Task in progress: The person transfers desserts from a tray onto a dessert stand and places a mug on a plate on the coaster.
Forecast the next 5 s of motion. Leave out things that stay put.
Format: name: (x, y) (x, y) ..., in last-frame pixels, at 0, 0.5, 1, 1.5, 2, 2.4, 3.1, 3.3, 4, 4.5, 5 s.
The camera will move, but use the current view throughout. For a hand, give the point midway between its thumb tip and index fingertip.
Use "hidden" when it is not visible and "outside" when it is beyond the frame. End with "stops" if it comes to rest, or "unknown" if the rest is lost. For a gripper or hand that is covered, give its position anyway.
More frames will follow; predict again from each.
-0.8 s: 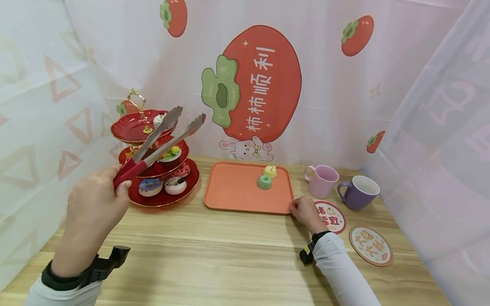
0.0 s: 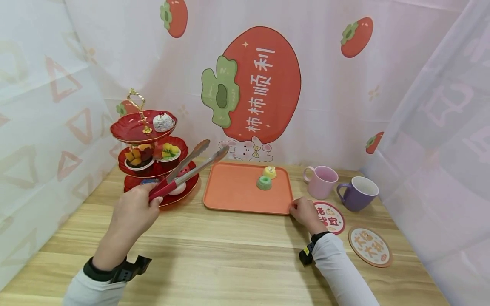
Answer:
metal tongs with red handles: (181, 176) (192, 185) (206, 193) (217, 198) (223, 197) (227, 197) (230, 197) (229, 198) (219, 195) (207, 196) (188, 191)
green ring cake: (264, 183) (264, 183) (264, 183) (264, 183) (264, 183) (264, 183) (264, 181) (264, 180) (260, 176) (254, 177) (239, 170)
left hand: (154, 194) (168, 202) (184, 206) (198, 209) (205, 208) (210, 208) (211, 208) (210, 208) (199, 206) (183, 208) (160, 205)

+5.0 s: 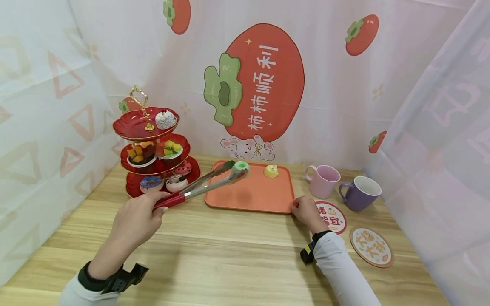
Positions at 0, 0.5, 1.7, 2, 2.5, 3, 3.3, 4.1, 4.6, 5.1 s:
metal tongs with red handles: (190, 189) (167, 179) (112, 158) (93, 158) (72, 160) (75, 155) (80, 154) (75, 156) (79, 167) (101, 177)
green ring cake: (241, 168) (221, 152) (173, 118) (156, 115) (134, 117) (130, 118) (133, 123) stops
left hand: (162, 202) (135, 194) (71, 183) (46, 184) (25, 186) (32, 178) (40, 177) (29, 184) (31, 200) (57, 206)

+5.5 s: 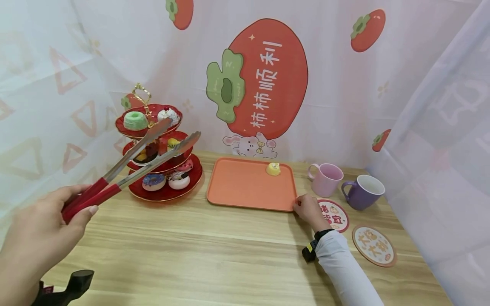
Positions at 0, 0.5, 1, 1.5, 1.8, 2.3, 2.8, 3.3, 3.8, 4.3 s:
metal tongs with red handles: (122, 174) (158, 180) (193, 187) (208, 188) (215, 190) (224, 191) (229, 191) (235, 188) (244, 185) (245, 184)
left hand: (87, 201) (128, 200) (168, 201) (186, 200) (193, 202) (204, 202) (211, 201) (219, 198) (229, 196) (230, 193)

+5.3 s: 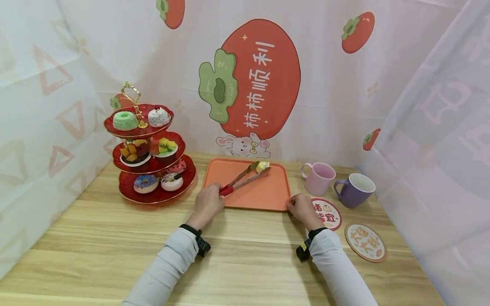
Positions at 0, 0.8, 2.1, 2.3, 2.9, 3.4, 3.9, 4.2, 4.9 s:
metal tongs with red handles: (234, 185) (224, 188) (179, 185) (167, 184) (141, 174) (121, 169) (102, 166) (85, 163) (79, 167)
yellow cake: (263, 167) (261, 168) (226, 157) (218, 155) (198, 138) (182, 128) (167, 119) (148, 114) (142, 127)
left hand: (218, 195) (205, 198) (152, 200) (140, 199) (109, 195) (84, 196) (61, 192) (40, 190) (34, 197)

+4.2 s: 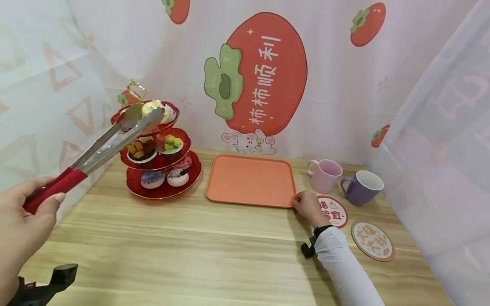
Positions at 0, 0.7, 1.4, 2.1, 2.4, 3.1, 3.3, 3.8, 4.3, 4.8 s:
metal tongs with red handles: (93, 158) (88, 162) (90, 163) (101, 167) (115, 166) (161, 179) (173, 180) (198, 180) (215, 183) (221, 183)
yellow cake: (154, 110) (148, 122) (149, 127) stops
left hand: (51, 185) (46, 191) (48, 191) (59, 195) (77, 196) (134, 197) (147, 197) (174, 193) (194, 191) (203, 190)

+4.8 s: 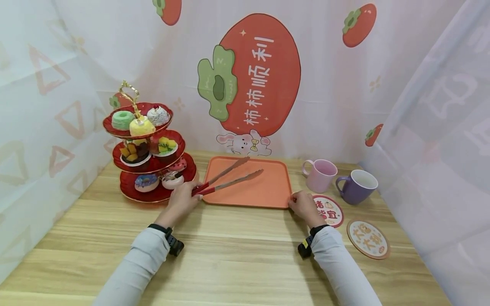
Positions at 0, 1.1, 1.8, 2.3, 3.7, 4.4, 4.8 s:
red-rimmed round coaster: (326, 212) (326, 212) (326, 212) (323, 211) (323, 211) (293, 204) (270, 214)
left hand: (198, 191) (201, 192) (201, 193) (202, 193) (204, 188) (226, 207) (239, 216)
right hand: (288, 204) (288, 205) (310, 203) (326, 211) (335, 203) (305, 197) (282, 202)

